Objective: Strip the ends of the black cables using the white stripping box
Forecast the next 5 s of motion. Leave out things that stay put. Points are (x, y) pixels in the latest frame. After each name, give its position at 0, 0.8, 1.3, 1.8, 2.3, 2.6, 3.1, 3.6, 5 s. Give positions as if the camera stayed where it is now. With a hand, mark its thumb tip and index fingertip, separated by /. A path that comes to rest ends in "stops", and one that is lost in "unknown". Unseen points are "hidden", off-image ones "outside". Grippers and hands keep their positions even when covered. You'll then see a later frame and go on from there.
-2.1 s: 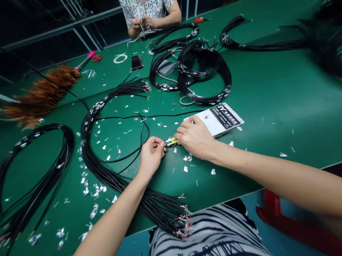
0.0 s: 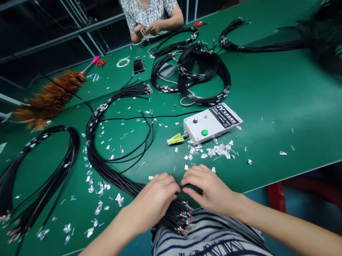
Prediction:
black cable: (178, 189) (171, 167) (171, 165) (169, 163) (169, 164) (169, 163) (169, 161) (172, 161) (162, 144)
left hand: (174, 187)/(179, 193) (173, 168)/(178, 169) (171, 165)/(177, 169) (172, 162)/(175, 165) (172, 163)/(175, 170) (174, 163)/(174, 158) (174, 158)/(173, 161) (171, 158)/(175, 162) (166, 141)/(166, 144)
right hand: (185, 185)/(181, 188) (182, 162)/(180, 161) (177, 160)/(173, 157) (177, 162)/(174, 158) (171, 161)/(172, 162) (175, 162)/(174, 166) (180, 159)/(179, 163) (176, 157)/(179, 159) (181, 138)/(179, 135)

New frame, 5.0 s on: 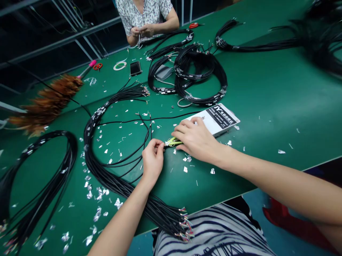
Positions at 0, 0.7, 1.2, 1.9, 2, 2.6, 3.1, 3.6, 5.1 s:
black cable: (160, 147) (153, 148) (134, 138) (153, 151) stops
black cable: hidden hidden hidden (150, 192) (164, 192) (178, 172) (173, 169) (167, 167) (166, 162)
left hand: (164, 144)/(164, 147) (155, 144)/(156, 147) (141, 134)/(144, 134) (143, 195)/(151, 199) (143, 191)/(149, 196) (179, 174)/(182, 177) (177, 170)/(177, 174) (173, 166)/(167, 164) (170, 159)/(168, 163)
right hand: (179, 140)/(177, 137) (210, 143)/(207, 148) (186, 210)/(184, 210) (188, 191)/(184, 191) (190, 185)/(185, 185) (188, 172)/(184, 171) (177, 171)/(178, 168) (171, 167)/(172, 169) (171, 164)/(173, 158)

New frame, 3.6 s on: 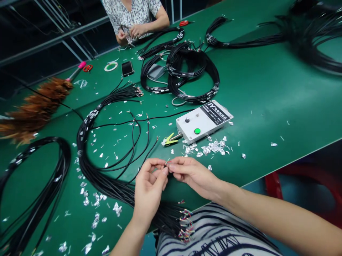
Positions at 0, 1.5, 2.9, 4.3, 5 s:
black cable: (164, 167) (163, 163) (157, 147) (117, 135) hidden
left hand: (170, 166)/(164, 165) (167, 159)/(165, 163) (162, 144)/(159, 146) (124, 136)/(128, 137) (125, 200)/(134, 204)
right hand: (168, 167)/(169, 169) (168, 164)/(169, 158) (174, 136)/(173, 139) (189, 197)/(183, 199) (184, 188)/(180, 187)

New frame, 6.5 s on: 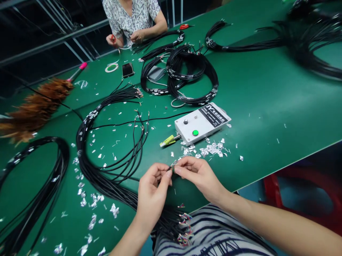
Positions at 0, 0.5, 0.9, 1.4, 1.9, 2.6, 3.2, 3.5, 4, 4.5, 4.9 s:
black cable: (169, 169) (166, 169) (165, 169) (163, 169) (162, 169) (164, 167) (161, 168) (162, 166) (159, 164) (155, 151) (155, 149)
left hand: (172, 170)/(172, 173) (170, 169)/(168, 172) (169, 169)/(167, 172) (166, 169)/(163, 171) (165, 170)/(164, 173) (167, 165)/(166, 167) (166, 165)/(165, 169) (163, 165)/(166, 170) (166, 159)/(161, 166) (160, 147)/(156, 152) (161, 146)/(158, 149)
right hand: (173, 169)/(175, 169) (169, 165)/(171, 168) (168, 165)/(169, 165) (167, 166)/(169, 169) (163, 162)/(165, 166) (167, 166)/(169, 172) (167, 166)/(171, 165) (168, 162)/(171, 166) (166, 157)/(170, 162) (172, 137)/(172, 140) (173, 134)/(174, 142)

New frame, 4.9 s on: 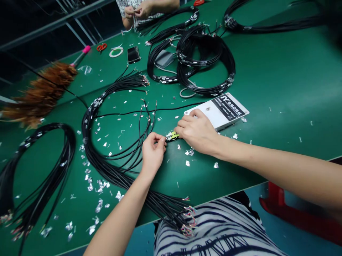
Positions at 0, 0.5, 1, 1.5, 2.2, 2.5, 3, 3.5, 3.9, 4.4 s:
black cable: (161, 141) (161, 140) (161, 139) (132, 134) hidden hidden hidden hidden hidden hidden
black cable: hidden hidden hidden hidden (151, 193) (175, 185) (183, 164) (178, 162) (175, 159) (173, 158)
left hand: (167, 137)/(164, 140) (166, 137)/(164, 140) (166, 136)/(163, 140) (129, 124)/(125, 126) (142, 191)/(146, 202) (162, 179)/(166, 182) (182, 166)/(186, 170) (179, 162)/(182, 169) (176, 160)/(179, 162) (177, 154)/(174, 157)
right hand: (181, 126)/(181, 134) (181, 130)/(180, 132) (218, 139)/(214, 143) (211, 158)/(206, 159) (201, 173)/(194, 172) (196, 170)/(191, 169) (197, 160)/(191, 157) (184, 160)/(183, 157) (178, 158)/(180, 163) (179, 157)/(180, 160)

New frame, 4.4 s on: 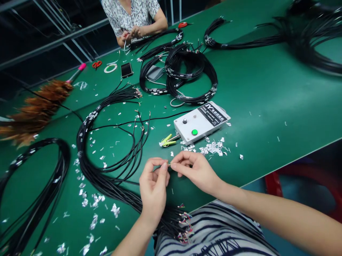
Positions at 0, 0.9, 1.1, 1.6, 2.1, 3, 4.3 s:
black cable: (165, 166) (151, 149) (152, 149) (153, 148) (153, 147) (132, 115) (132, 115)
left hand: (168, 161)/(166, 164) (157, 145)/(153, 151) (159, 144)/(156, 149) (160, 144)/(157, 148) (158, 145)/(156, 148) (119, 145)/(117, 147) (113, 225)/(111, 241)
right hand: (170, 164)/(172, 166) (171, 136)/(173, 142) (170, 136)/(173, 141) (172, 138)/(171, 140) (204, 142)/(201, 148) (197, 169)/(192, 171) (181, 175)/(176, 176)

